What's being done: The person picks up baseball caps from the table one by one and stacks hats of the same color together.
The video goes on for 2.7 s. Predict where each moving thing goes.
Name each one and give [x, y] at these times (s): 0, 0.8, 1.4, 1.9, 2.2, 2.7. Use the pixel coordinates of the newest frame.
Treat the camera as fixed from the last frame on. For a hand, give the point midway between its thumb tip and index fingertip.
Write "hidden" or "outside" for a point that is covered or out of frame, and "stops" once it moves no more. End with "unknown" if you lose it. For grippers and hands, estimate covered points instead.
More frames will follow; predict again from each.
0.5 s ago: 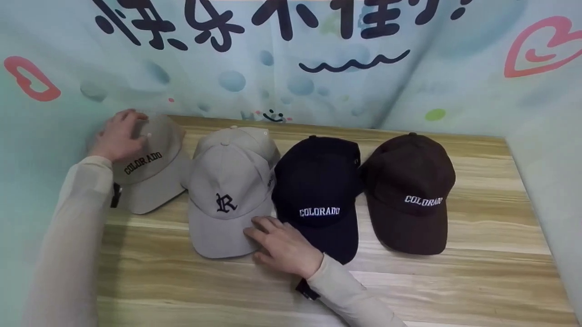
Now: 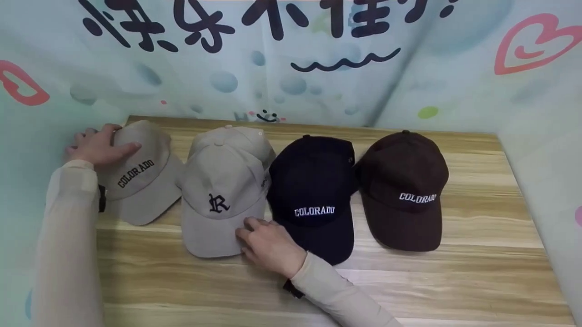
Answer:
beige COLORADO baseball cap: [136, 171] [123, 157] [121, 152] [176, 179] [204, 193] hidden
left hand: [127, 128] [103, 113] [94, 103] [153, 132] [187, 153] unknown
right hand: [239, 233] [237, 232] [243, 227] [279, 206] [296, 198] unknown

